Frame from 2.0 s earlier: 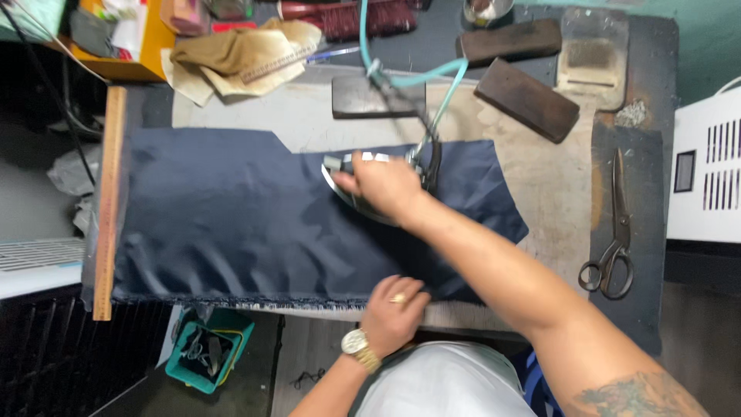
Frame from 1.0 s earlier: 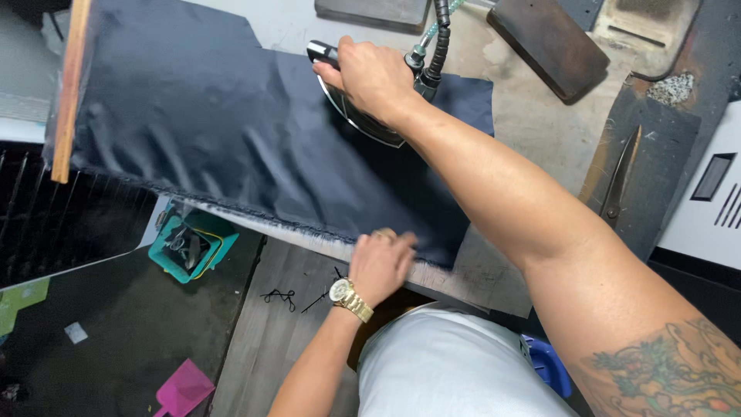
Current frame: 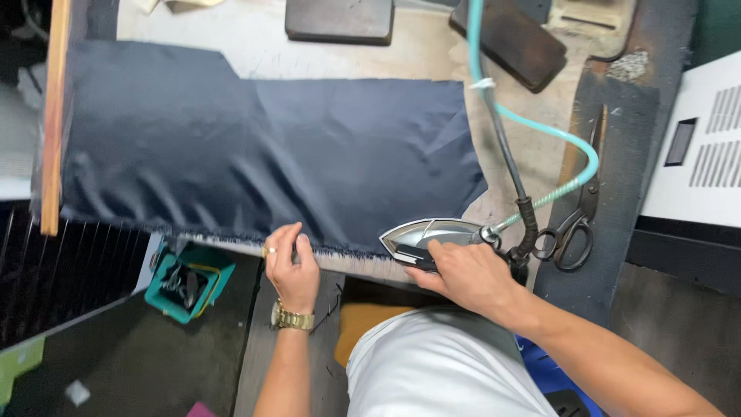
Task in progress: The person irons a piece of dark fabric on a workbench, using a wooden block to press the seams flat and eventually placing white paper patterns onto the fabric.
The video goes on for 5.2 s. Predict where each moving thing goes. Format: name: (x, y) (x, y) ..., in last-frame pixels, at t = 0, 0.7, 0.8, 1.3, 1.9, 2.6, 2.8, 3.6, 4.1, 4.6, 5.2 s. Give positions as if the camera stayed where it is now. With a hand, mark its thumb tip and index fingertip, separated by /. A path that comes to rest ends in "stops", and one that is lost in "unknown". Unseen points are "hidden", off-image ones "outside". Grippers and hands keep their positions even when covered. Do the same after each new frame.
steam iron: (446, 248) (469, 175) (484, 181) (424, 152) (462, 117) (456, 261) (424, 217) (509, 133) (554, 136) stops
dark navy fabric piece: (272, 156) (272, 156) (272, 156) (272, 156) (272, 156) (272, 156) (272, 156) (272, 156) (272, 156) (287, 158) outside
dark grey pressing block: (339, 20) (339, 20) (339, 20) (339, 20) (339, 20) (339, 20) (339, 20) outside outside stops
left hand: (301, 235)/(300, 226) (247, 180)/(251, 169) (236, 186)/(240, 176) (272, 164)/(278, 153) (291, 165)/(298, 157) (258, 149)/(265, 139) (276, 107)/(278, 94) (339, 25)/outside (331, 165)/(338, 154) (409, 226)/(403, 210) outside
right hand: (410, 274)/(438, 262) (460, 134)/(485, 160) (473, 139)/(499, 165) (384, 126)/(420, 129) (418, 97)/(452, 101) (415, 279)/(449, 266) (381, 225)/(401, 206) (505, 93)/(533, 93) (443, 186)/(465, 173) (429, 216)/(445, 203) (471, 182)/(445, 188)

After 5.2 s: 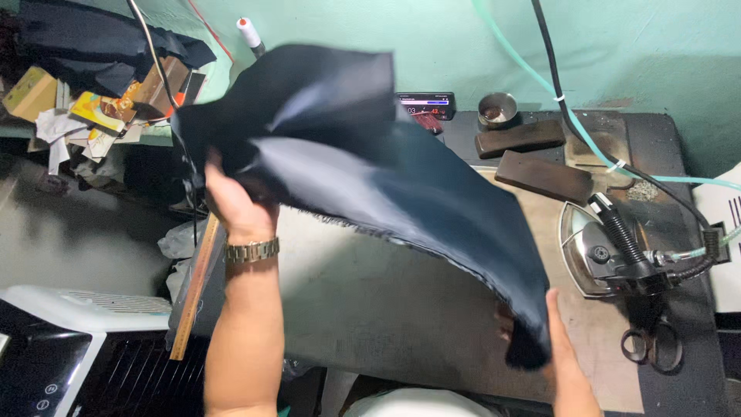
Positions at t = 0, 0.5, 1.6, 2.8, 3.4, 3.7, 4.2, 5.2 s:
steam iron: (607, 249) (607, 249) (607, 249) (602, 255) (375, 289) (395, 225) (391, 304) (461, 203)
dark navy fabric piece: (370, 174) (389, 258) (387, 274) stops
left hand: (216, 159)/(224, 136) (244, 276)/(237, 284) (239, 307)/(223, 324) (244, 307)/(239, 297) (288, 294)/(285, 288) (287, 294)/(287, 289) (290, 295)/(289, 290) (332, 314)/(326, 304)
right hand: (548, 290)/(523, 299) (515, 293)/(533, 283) (566, 342)/(586, 340) (589, 220)/(614, 215) (346, 290)/(369, 279) (365, 211)/(390, 208) (361, 326)/(385, 314) (436, 184)/(462, 184)

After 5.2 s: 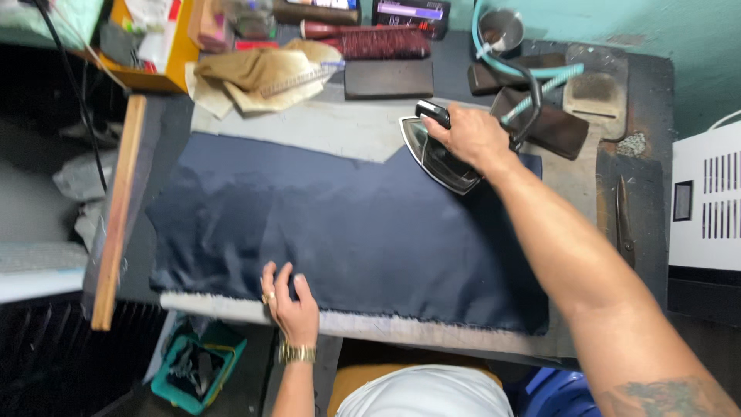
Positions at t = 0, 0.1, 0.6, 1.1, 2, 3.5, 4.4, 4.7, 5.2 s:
steam iron: (449, 151) (445, 164) (438, 276) (460, 251) (506, 268) (564, 170) (528, 223) (596, 198) (517, 272)
dark navy fabric piece: (353, 232) (353, 232) (353, 232) (353, 232) (353, 232) (353, 232) (375, 244) (385, 229) (359, 232)
left hand: (293, 277)/(286, 266) (297, 274)/(287, 265) (299, 271)/(287, 264) (301, 271)/(293, 266) (298, 273)/(294, 268) (298, 269)/(294, 263) (298, 271)/(290, 262) (337, 260)/(339, 246) (217, 202)/(200, 189)
right hand: (424, 126)/(452, 127) (421, 150)/(445, 144) (426, 319)/(435, 291) (435, 256)/(460, 247) (498, 305)/(510, 281) (554, 142)/(576, 149) (510, 219)/(530, 206) (582, 190)/(600, 184) (520, 254)/(533, 249)

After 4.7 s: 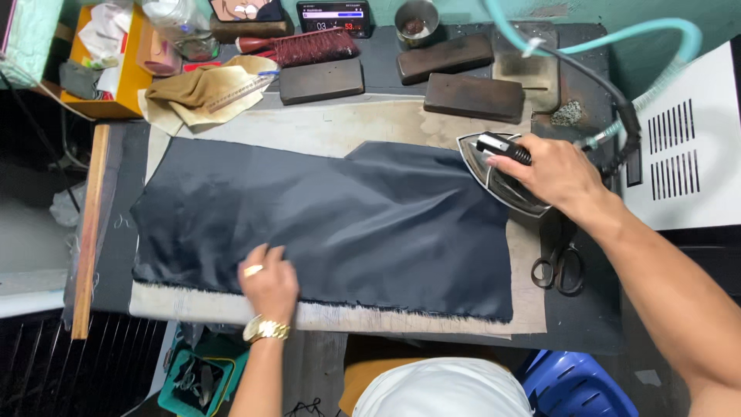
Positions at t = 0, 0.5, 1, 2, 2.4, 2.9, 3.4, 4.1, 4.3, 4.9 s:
steam iron: (512, 171) (451, 257) (361, 234) (492, 166) (400, 234) (498, 325) (555, 98) (547, 52) stops
dark navy fabric piece: (330, 226) (316, 232) (318, 237) (318, 237) (318, 237) (318, 237) (318, 237) (318, 237) (318, 237) (378, 249)
left hand: (284, 259)/(283, 246) (175, 217)/(160, 205) (241, 215)/(232, 197) (293, 257)/(282, 247) (292, 259)/(279, 250) (291, 261)/(283, 249) (290, 260)/(282, 251) (291, 260)/(280, 249) (292, 259)/(281, 248) (293, 262)/(291, 248)
right hand: (491, 165)/(515, 158) (438, 234)/(458, 229) (327, 230)/(357, 227) (465, 141)/(487, 149) (367, 248)/(392, 229) (485, 351)/(502, 331) (546, 58)/(574, 84) (548, 1)/(556, 20) (503, 131)/(516, 137) (551, 258)/(576, 245)

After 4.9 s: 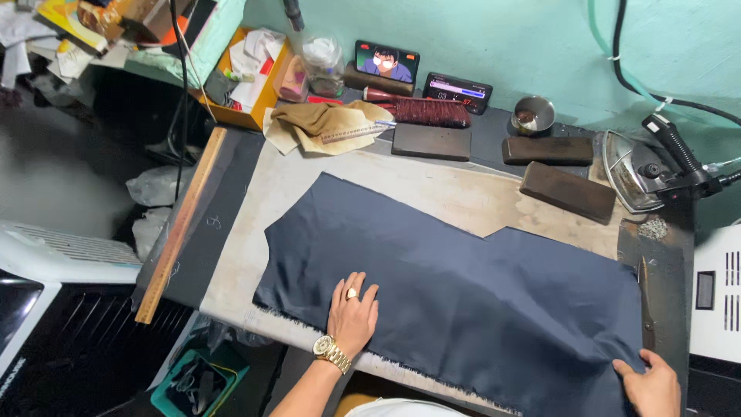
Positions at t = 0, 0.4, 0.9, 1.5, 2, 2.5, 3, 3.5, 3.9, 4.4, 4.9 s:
steam iron: (651, 168) (651, 168) (651, 168) (626, 187) (569, 287) (419, 287) (323, 189) (284, 230) (261, 231) (350, 227) (267, 304)
wide brown wooden block: (567, 192) (567, 192) (527, 238) (520, 339) (383, 263) (233, 253) (223, 257) (208, 257) (219, 257) stops
left hand: (373, 300)/(375, 287) (390, 287)/(390, 275) (503, 300)/(502, 259) (521, 357)/(525, 330) (389, 281)/(379, 253) (244, 273)/(227, 250) (237, 274)/(215, 253) (224, 272)/(197, 259) (228, 275)/(204, 259) (233, 276)/(211, 262) (227, 276)/(204, 259)
right hand: (614, 360)/(640, 353) (617, 239)/(629, 227) (530, 265)/(529, 236) (636, 163)/(651, 158) (579, 251)/(591, 275) (401, 269)/(428, 276) (297, 166)/(325, 171) (252, 205)/(285, 214) (233, 209)/(264, 213) (324, 199)/(355, 208) (232, 300)/(267, 297)

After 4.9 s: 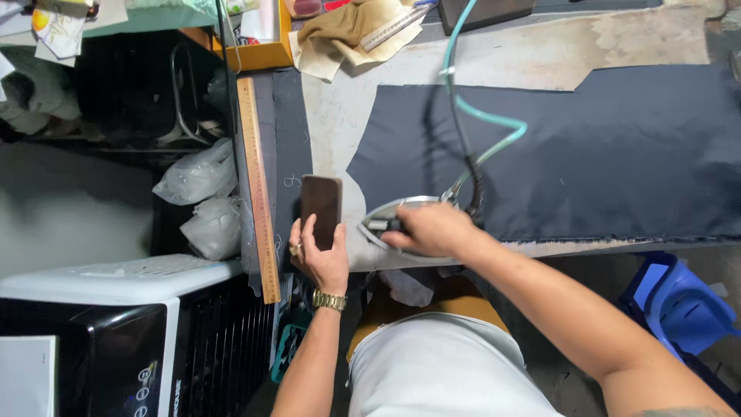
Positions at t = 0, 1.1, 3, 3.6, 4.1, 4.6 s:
steam iron: (415, 228) (649, 191) hidden outside stops
dark navy fabric piece: (550, 162) (550, 162) (550, 162) (524, 174) (576, 153) outside
wide brown wooden block: (321, 212) (371, 197) (563, 24) (554, 19) stops
left hand: (341, 225)/(314, 216) (391, 212)/(369, 198) (567, 50)/(564, 27) (390, 201)/(356, 208) (424, 153)/(418, 155) (410, 107)/(402, 93)
right hand: (384, 236)/(407, 223) (651, 156)/(666, 183) unknown

